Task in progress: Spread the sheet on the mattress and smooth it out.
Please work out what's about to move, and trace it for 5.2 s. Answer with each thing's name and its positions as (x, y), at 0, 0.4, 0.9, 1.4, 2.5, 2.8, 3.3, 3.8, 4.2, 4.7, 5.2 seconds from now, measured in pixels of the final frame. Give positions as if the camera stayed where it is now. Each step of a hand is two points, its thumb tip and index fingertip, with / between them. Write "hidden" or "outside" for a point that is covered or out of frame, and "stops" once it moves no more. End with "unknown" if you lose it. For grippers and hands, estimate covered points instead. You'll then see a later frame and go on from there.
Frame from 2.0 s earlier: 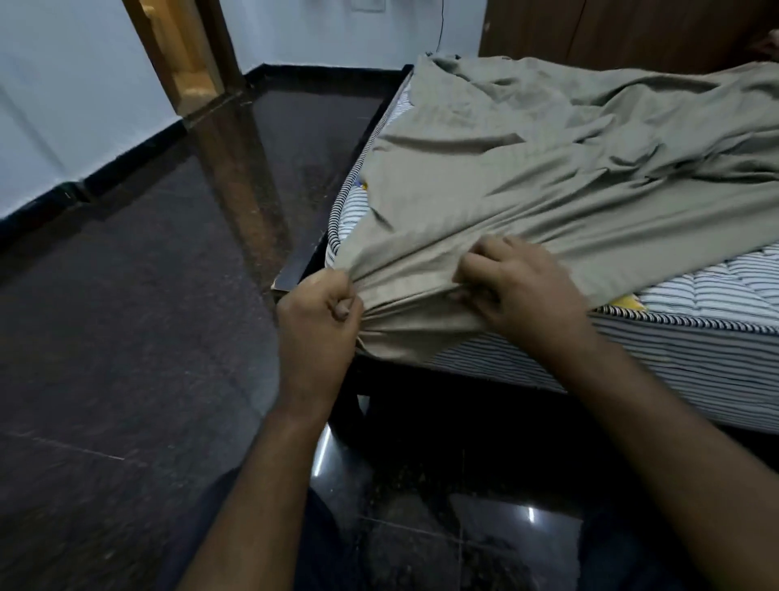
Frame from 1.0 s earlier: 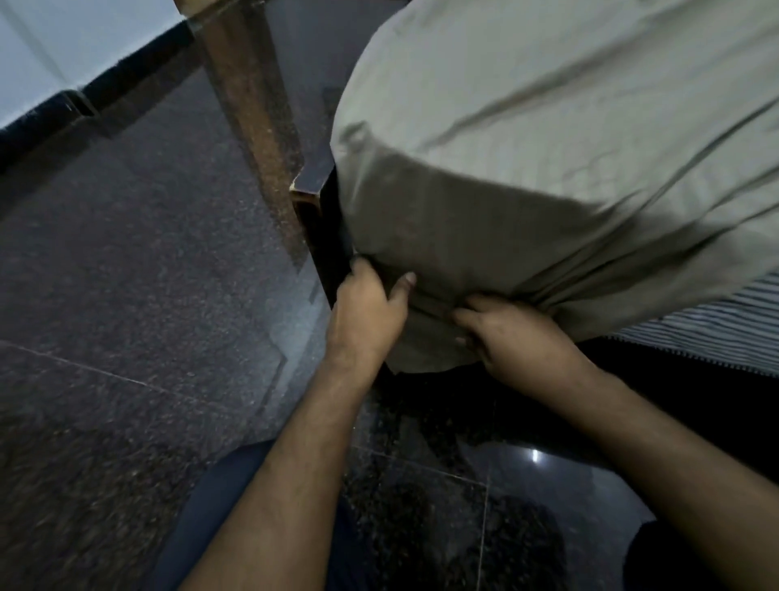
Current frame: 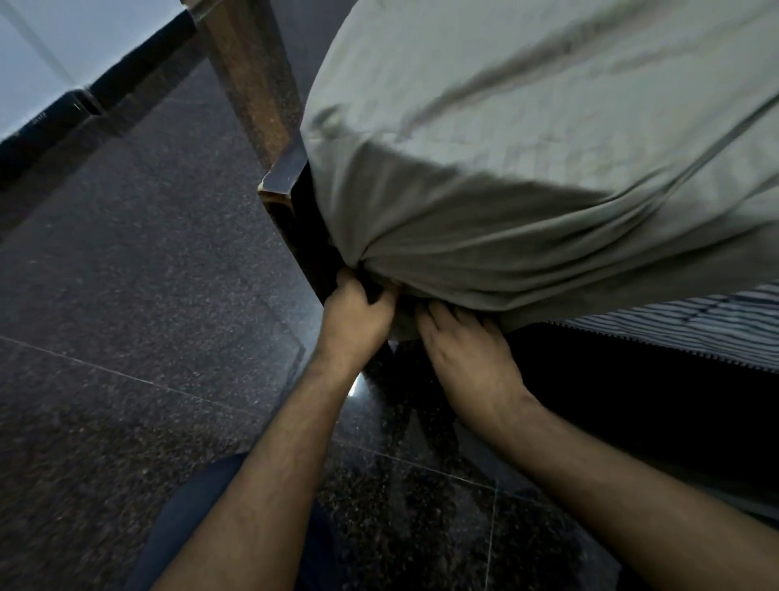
olive-beige bed sheet: (572, 97) (553, 106) (556, 99) (584, 91) (634, 68) (638, 74) outside (776, 36) (726, 69) (680, 93) (702, 92)
left hand: (401, 275)/(363, 276) (365, 252)/(375, 251) (396, 283)/(381, 297) (415, 319)/(404, 307) (446, 323)/(420, 303) (517, 321)/(478, 336) (660, 284)/(619, 241) (630, 459)/(627, 432) (609, 375)/(619, 355) (587, 359)/(580, 332) (579, 336)/(571, 332)
right hand: (443, 352)/(430, 328) (435, 346)/(427, 344) (475, 356)/(450, 319) (438, 338)/(432, 317) (495, 326)/(482, 317) (600, 324)/(583, 293) (735, 241)/(701, 245) (633, 471)/(651, 469) (646, 389)/(641, 370) (601, 371)/(605, 353) (599, 394)/(590, 354)

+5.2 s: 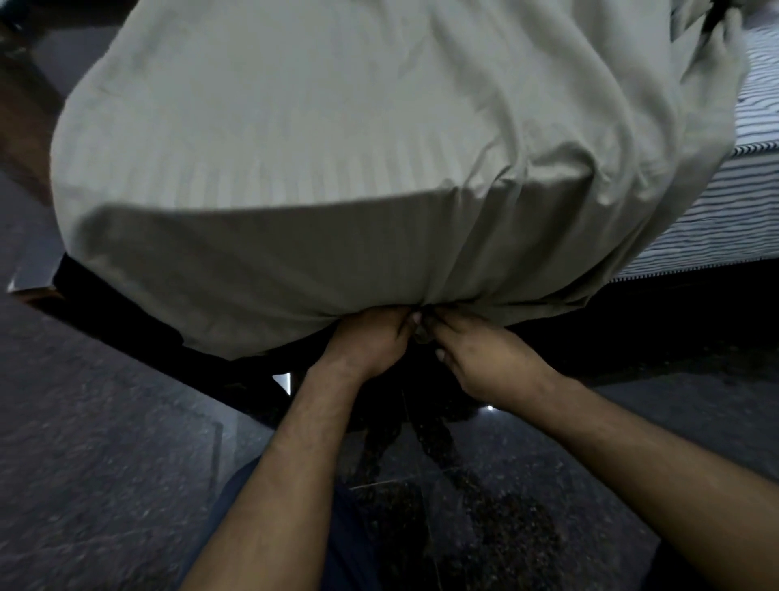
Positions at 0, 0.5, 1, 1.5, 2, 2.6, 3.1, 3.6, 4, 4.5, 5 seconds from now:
olive-beige bed sheet: (420, 104) (425, 101) (411, 103) (408, 97) (468, 38) (471, 17) (475, 14) (495, 38) (510, 15) (543, 11) (550, 11)
left hand: (417, 314)/(415, 313) (316, 329)/(312, 353) (285, 322)/(279, 350) (278, 325)/(274, 351) (406, 234)/(399, 223) (414, 156)/(385, 156) (646, 140)/(592, 117) (630, 215)/(649, 107) (650, 203)/(646, 109) (555, 125)/(525, 83) (347, 115)/(328, 105)
right hand: (444, 356)/(430, 326) (430, 333)/(439, 336) (339, 335)/(338, 320) (372, 340)/(367, 325) (455, 206)/(452, 200) (648, 132)/(694, 112) (752, 114)/(729, 134) outside (728, 160)/(715, 123) outside (471, 132)/(458, 139)

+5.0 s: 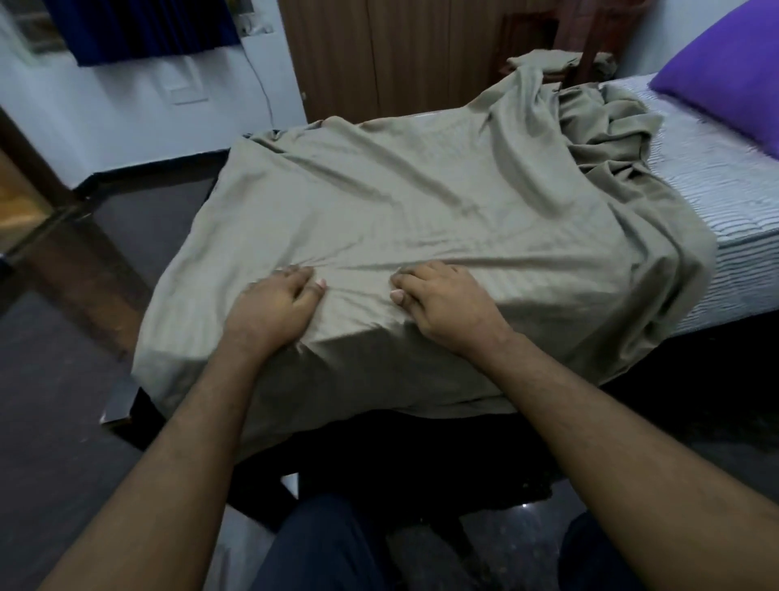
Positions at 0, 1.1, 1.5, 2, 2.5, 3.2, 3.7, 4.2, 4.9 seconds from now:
olive-beige bed sheet: (438, 213) (333, 226) (348, 223) (307, 211) (339, 182) (276, 91) (286, 121) (297, 128) (288, 143)
left hand: (321, 280)/(311, 270) (130, 364)/(134, 362) (135, 364)/(167, 310) (218, 322)/(198, 290) (210, 333)/(200, 294) (75, 235)/(126, 226) (159, 184)/(191, 185) (189, 185)/(205, 191) (156, 213)/(174, 216)
right hand: (396, 290)/(397, 286) (183, 363)/(195, 365) (226, 295)/(237, 277) (234, 299)/(259, 273) (237, 303)/(258, 275) (145, 254)/(184, 259) (168, 208)/(197, 210) (206, 190)/(202, 194) (133, 287)/(166, 279)

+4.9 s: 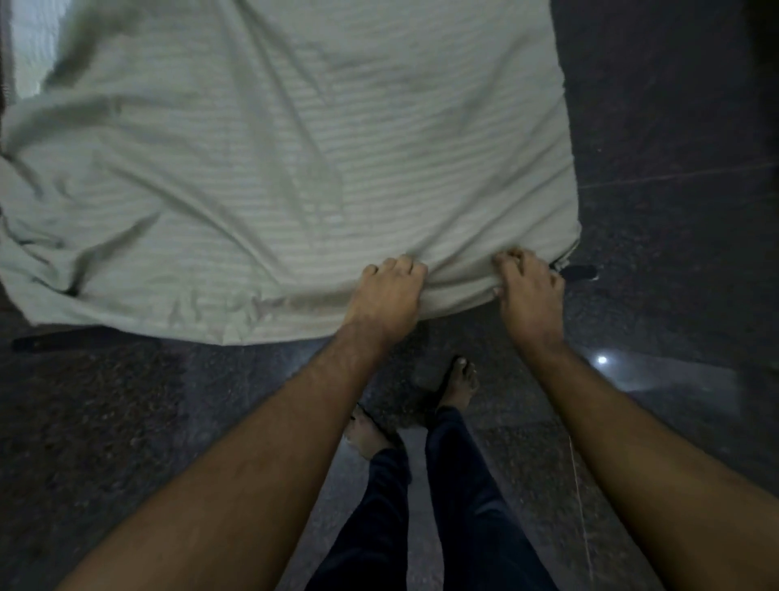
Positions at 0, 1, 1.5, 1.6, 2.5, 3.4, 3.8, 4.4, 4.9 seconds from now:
olive-beige bed sheet: (298, 134) (335, 149) (336, 137) (340, 132) (318, 157) (316, 177) (322, 174) (309, 167) (302, 176)
left hand: (410, 296)/(417, 275) (487, 264)/(466, 280) (522, 294)/(509, 283) (526, 285)/(504, 277) (374, 306)/(365, 300) (357, 304)/(346, 289) (347, 298)/(342, 292) (213, 332)/(207, 323) (141, 318)/(156, 309)
right hand: (502, 291)/(501, 260) (529, 294)/(530, 274) (520, 275)/(517, 270) (544, 273)/(541, 271) (427, 302)/(410, 279) (364, 306)/(387, 296) (410, 303)/(422, 291) (270, 319)/(246, 283) (219, 320)/(227, 320)

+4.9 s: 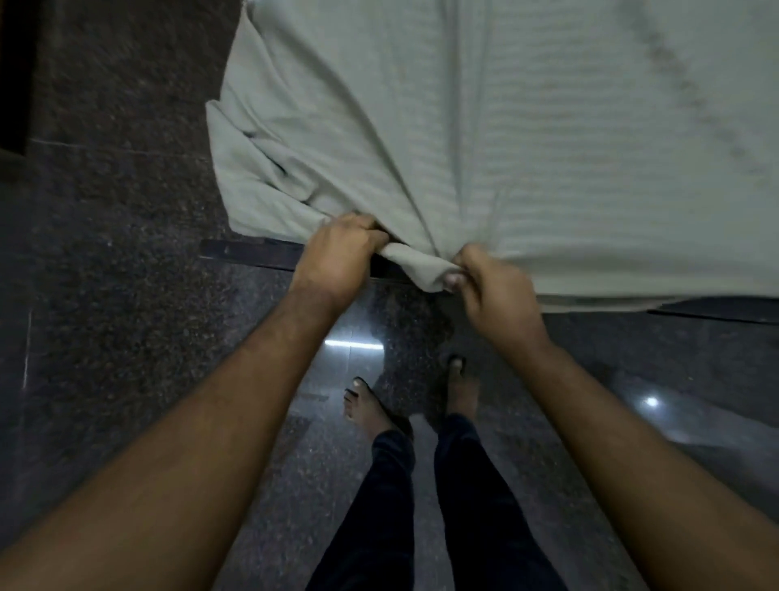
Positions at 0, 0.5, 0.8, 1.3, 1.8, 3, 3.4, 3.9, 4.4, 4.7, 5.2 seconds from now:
olive-beige bed sheet: (511, 128) (505, 138) (497, 150) (497, 154) (520, 145) (545, 132) (528, 66) (528, 66) (528, 66) (528, 66) outside
left hand: (362, 251)/(372, 245) (308, 273)/(314, 264) (420, 313)/(445, 270) (459, 245)/(426, 268) (563, 300)/(573, 276) (603, 288)/(579, 291) (380, 231)/(377, 219) (230, 181)/(225, 157) (209, 19)/outside outside outside
right hand: (453, 276)/(465, 278) (487, 291)/(474, 275) (492, 263)/(495, 259) (517, 307)/(527, 276) (556, 306)/(544, 292) (653, 295)/(654, 285) (450, 224)/(446, 207) (269, 145)/(291, 107) (267, 10)/outside outside outside

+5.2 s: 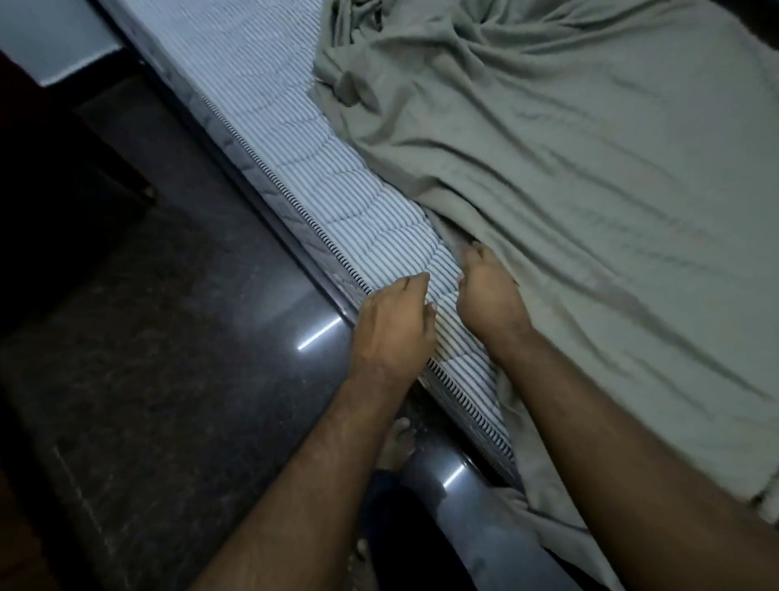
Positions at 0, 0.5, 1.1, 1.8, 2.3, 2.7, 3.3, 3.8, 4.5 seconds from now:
olive-beige bed sheet: (596, 189) (580, 222) (540, 204) (495, 244) (498, 235) (510, 266) (505, 273) (538, 257) (542, 261)
left hand: (431, 302)/(425, 273) (449, 201)/(434, 226) (370, 215)/(354, 187) (268, 326)/(253, 324) (371, 384)/(379, 386) (486, 494)/(502, 478) (476, 494)/(491, 463) (531, 488)/(513, 481) (507, 547)/(496, 526)
right hand: (470, 282)/(467, 249) (434, 251)/(427, 248) (435, 325)/(444, 305) (366, 383)/(368, 387) (437, 442)/(436, 438) (543, 573)/(547, 558) (574, 535)/(546, 534) (565, 527)/(558, 536) (553, 589)/outside

